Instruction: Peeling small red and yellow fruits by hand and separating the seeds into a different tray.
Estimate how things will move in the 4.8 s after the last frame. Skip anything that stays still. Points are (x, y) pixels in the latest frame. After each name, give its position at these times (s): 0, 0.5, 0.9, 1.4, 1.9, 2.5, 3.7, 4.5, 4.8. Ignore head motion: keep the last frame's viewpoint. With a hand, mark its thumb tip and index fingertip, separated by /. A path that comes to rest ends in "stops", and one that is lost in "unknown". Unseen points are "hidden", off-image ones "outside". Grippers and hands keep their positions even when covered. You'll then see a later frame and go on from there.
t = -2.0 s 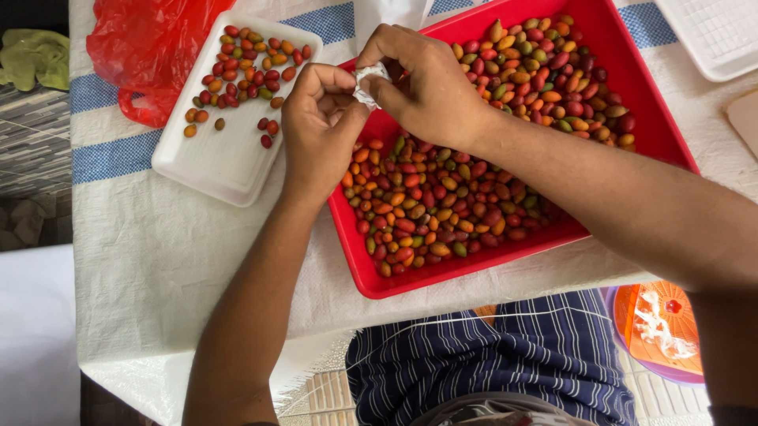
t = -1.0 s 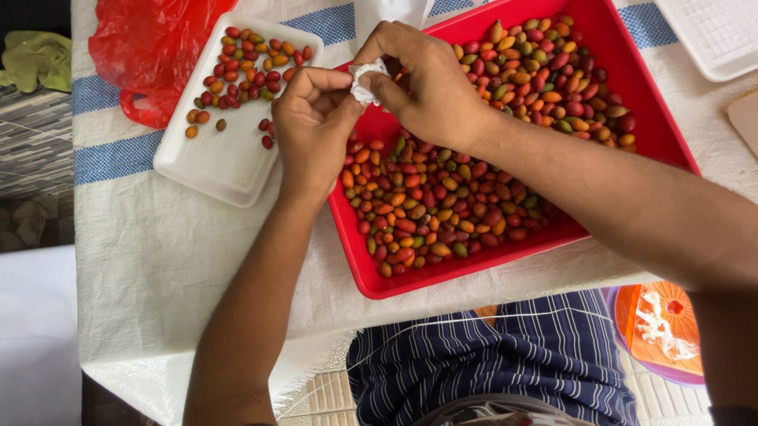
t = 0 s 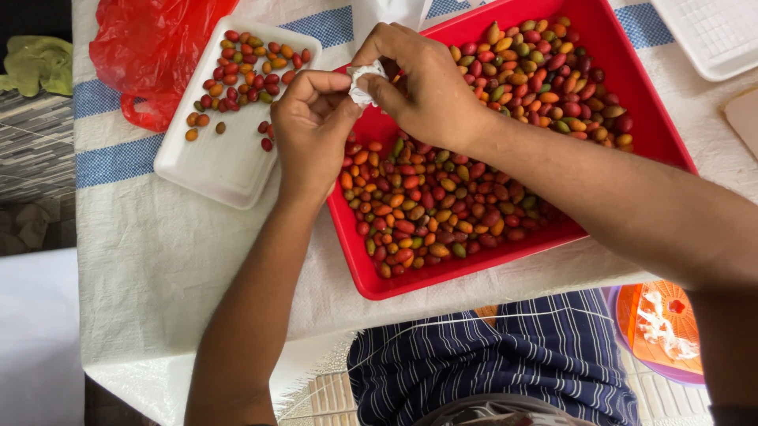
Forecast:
right hand: (361, 77)/(358, 74) (363, 77)/(358, 71) (367, 75)/(360, 71) (365, 68)/(357, 70) (366, 75)/(358, 77) (367, 82)/(359, 81) (366, 72)/(362, 73) (367, 84)/(364, 87) (375, 61)/(375, 71)

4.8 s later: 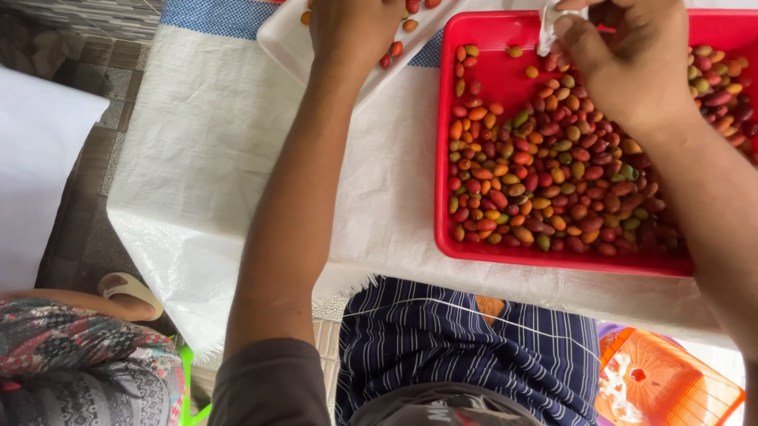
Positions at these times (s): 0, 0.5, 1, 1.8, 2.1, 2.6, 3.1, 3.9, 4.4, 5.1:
small red-orange fruit: hidden hidden hidden hidden (533, 13) (537, 15) (534, 15) (536, 16) (538, 16) (545, 34)
left hand: outside/(417, 6) (478, 57)/(481, 69) (488, 63)/(494, 75) (542, 34)/(548, 23) (528, 24)/(537, 8) (532, 25)/(541, 10) (532, 23)/(538, 9) (542, 31)/(552, 19) (536, 31)/(539, 12) (544, 41)/(544, 26)
right hand: (562, 10)/(562, 20) (578, 2)/outside (581, 3)/outside (556, 13)/(561, 14) (544, 25)/(549, 26) (548, 24)/(557, 20) (544, 25)/(554, 22) (554, 13)/(555, 16) (548, 23)/(556, 16) (554, 18)/(560, 13)

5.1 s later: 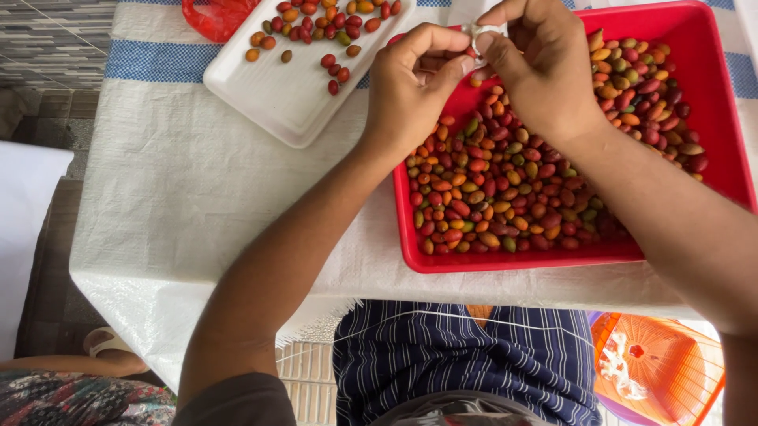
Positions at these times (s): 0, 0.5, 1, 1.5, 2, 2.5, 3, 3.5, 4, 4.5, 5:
crumpled white tissue: (484, 38) (481, 38) (481, 43) (476, 45) (473, 44) (475, 44) (480, 43) (478, 46) (480, 57) (476, 54) (480, 49)
small red-orange fruit: (470, 51) (466, 52) (475, 57) (460, 50) (455, 52) (459, 38) (463, 45) (461, 49) (463, 53) (464, 50) (469, 46)
left hand: (470, 57)/(468, 43) (469, 59)/(466, 46) (474, 63)/(472, 57) (467, 59)/(462, 44) (462, 61)/(454, 37) (459, 46)/(457, 31) (466, 53)/(464, 31) (466, 57)/(456, 24) (461, 64)/(469, 35) (466, 56)/(466, 47) (477, 55)/(464, 50)
right hand: (475, 35)/(479, 30) (473, 35)/(481, 30) (478, 31)/(479, 33) (469, 44)/(478, 34) (464, 47)/(476, 35) (470, 41)/(480, 34) (469, 40)/(481, 32) (467, 46)/(476, 35) (473, 38)/(483, 37) (469, 45)/(480, 39) (478, 38)/(490, 35)

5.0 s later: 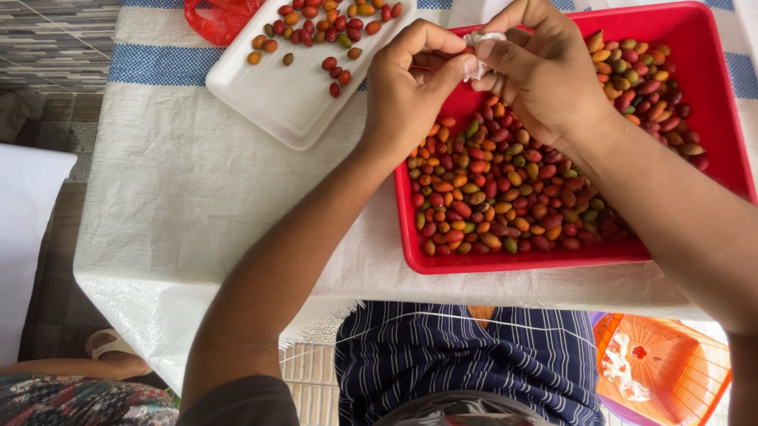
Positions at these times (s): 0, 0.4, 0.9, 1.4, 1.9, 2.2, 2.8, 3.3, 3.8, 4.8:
crumpled white tissue: (480, 53) (482, 50) (490, 51) (487, 53) (489, 56) (484, 56) (486, 57) (508, 32) (508, 32) (478, 55)
small red-orange fruit: (469, 50) (470, 49) (476, 58) (471, 52) (473, 54) (468, 50) (394, 57) (346, 61) stops
small yellow-green fruit: hidden hidden hidden hidden hidden hidden (446, 70) (446, 70) (456, 69) (461, 49)
left hand: (477, 59)/(464, 54) (465, 54)/(471, 40) (476, 66)/(480, 49) (466, 62)/(472, 50) (473, 62)/(475, 54) (467, 60)/(469, 48) (366, 21)/(353, 42) (435, 73)/(446, 63) (441, 89)/(454, 79) (467, 59)/(464, 50)
right hand: (477, 42)/(490, 40) (482, 38)/(490, 31) (482, 38)/(490, 35) (478, 44)/(487, 37) (480, 39)/(489, 35) (480, 39)/(487, 37) (478, 36)/(481, 44) (495, 19)/(502, 43) (493, 24)/(499, 41) (469, 51)/(474, 50)

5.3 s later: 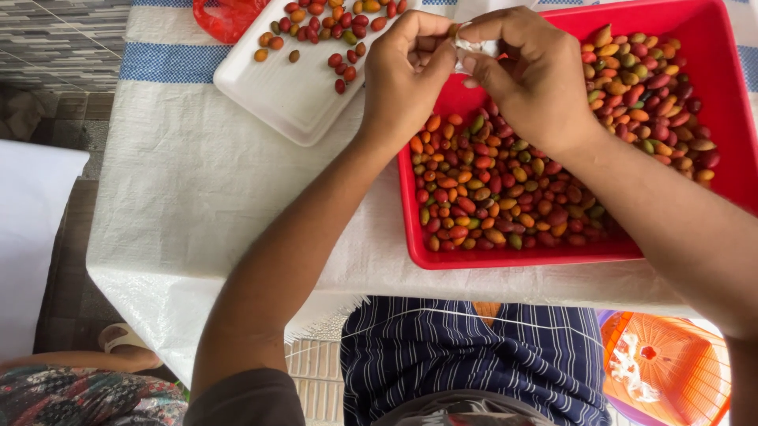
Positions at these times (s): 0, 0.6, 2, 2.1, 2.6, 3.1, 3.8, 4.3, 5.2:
crumpled white tissue: (476, 50) (489, 48) (485, 50) (484, 50) (484, 51) (484, 52) (487, 47) (490, 43) (497, 40)
small yellow-green fruit: (454, 31) (462, 44) (461, 40) (460, 41) (462, 38) (464, 38) (465, 44) (472, 38) (477, 41)
left hand: (457, 43)/(458, 30) (474, 55)/(471, 52) (467, 51)/(464, 40) (465, 50)/(463, 39) (465, 49)/(463, 39) (463, 51)/(464, 40) (468, 46)/(473, 27) (470, 51)/(470, 29) (474, 54)/(472, 33)
right hand: (464, 57)/(462, 36) (478, 52)/(472, 41) (475, 50)/(473, 40) (473, 52)/(472, 41) (474, 52)/(473, 42) (474, 49)/(475, 41) (481, 43)/(479, 35) (482, 42)/(481, 34) (488, 36)/(485, 32)

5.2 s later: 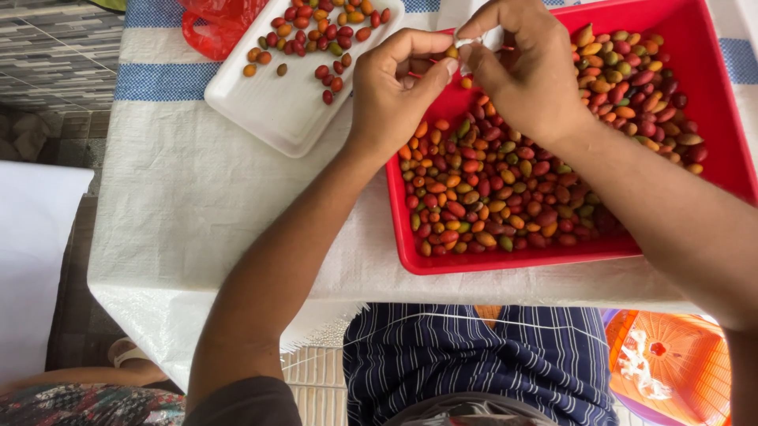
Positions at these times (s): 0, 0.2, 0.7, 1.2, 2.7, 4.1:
crumpled white tissue: (476, 47) (468, 54) (469, 53) (470, 55) (470, 58) (462, 73)
right hand: (467, 44)/(463, 40) (460, 56)/(455, 51) (463, 53)/(459, 46) (462, 56)/(459, 48) (459, 41)/(462, 40) (450, 54)/(454, 53)

